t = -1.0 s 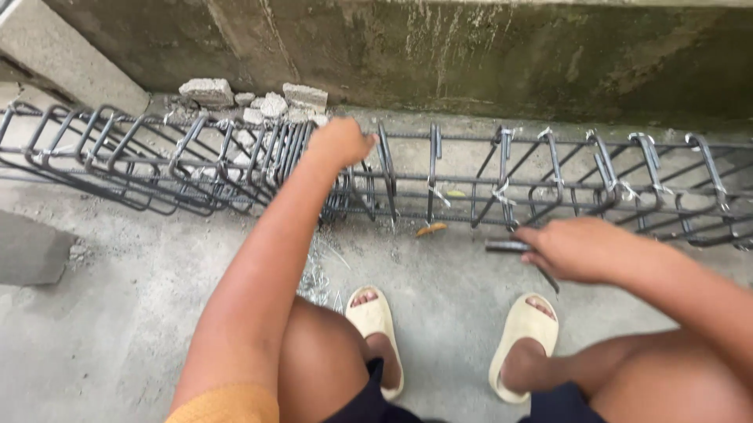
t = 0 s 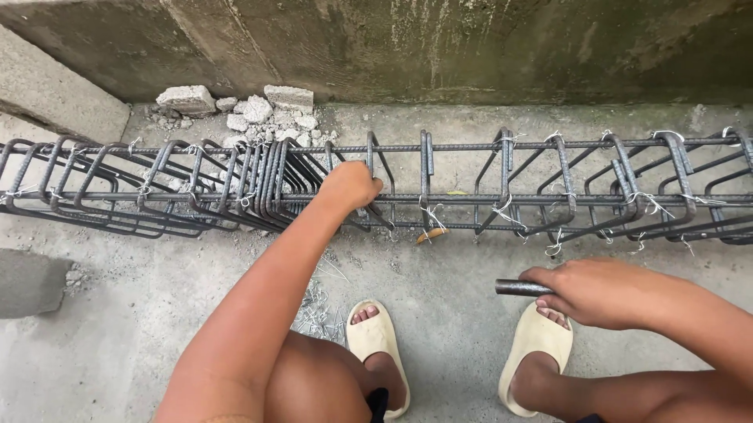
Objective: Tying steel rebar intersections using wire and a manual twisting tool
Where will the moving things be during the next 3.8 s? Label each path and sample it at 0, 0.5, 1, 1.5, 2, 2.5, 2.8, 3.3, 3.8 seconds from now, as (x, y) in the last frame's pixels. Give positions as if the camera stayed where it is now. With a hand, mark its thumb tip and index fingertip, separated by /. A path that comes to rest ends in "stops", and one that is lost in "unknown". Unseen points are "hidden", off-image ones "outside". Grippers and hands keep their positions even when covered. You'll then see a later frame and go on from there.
metal wire twisting tool: (525, 288) (531, 293) (531, 298) (534, 302) (531, 306) stops
rectangular rebar stirrup: (338, 179) (337, 182) (336, 189) (321, 194) (307, 197) stops
left hand: (374, 185)/(358, 193) (373, 188)/(356, 194) (376, 177)/(351, 204) (326, 186)/(319, 210) (331, 181)/(330, 196) (382, 178)/(358, 185) (380, 187)/(362, 185) (379, 184)/(365, 185) (382, 181)/(364, 186)
right hand: (542, 301)/(533, 286) (549, 307)/(539, 291) (550, 313)/(543, 300) (552, 321)/(544, 302) (549, 325)/(539, 306) (552, 324)/(550, 312) stops

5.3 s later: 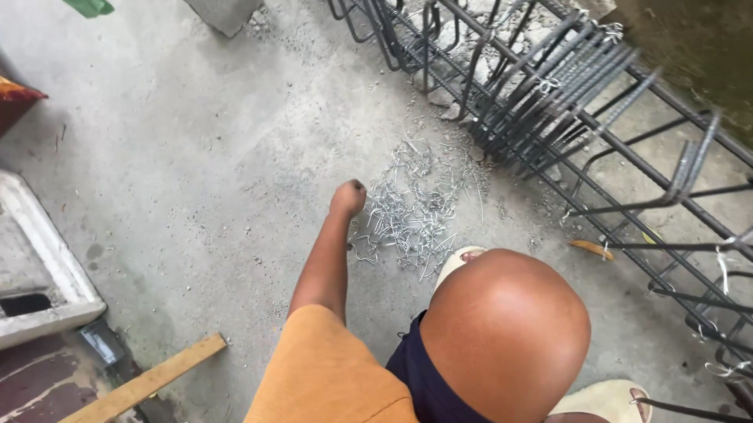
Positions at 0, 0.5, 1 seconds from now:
short piece of tie wire: hidden (359, 198) (362, 220)
left hand: (365, 188)/(363, 189) (360, 210)/(364, 208) (365, 226)/(362, 226)

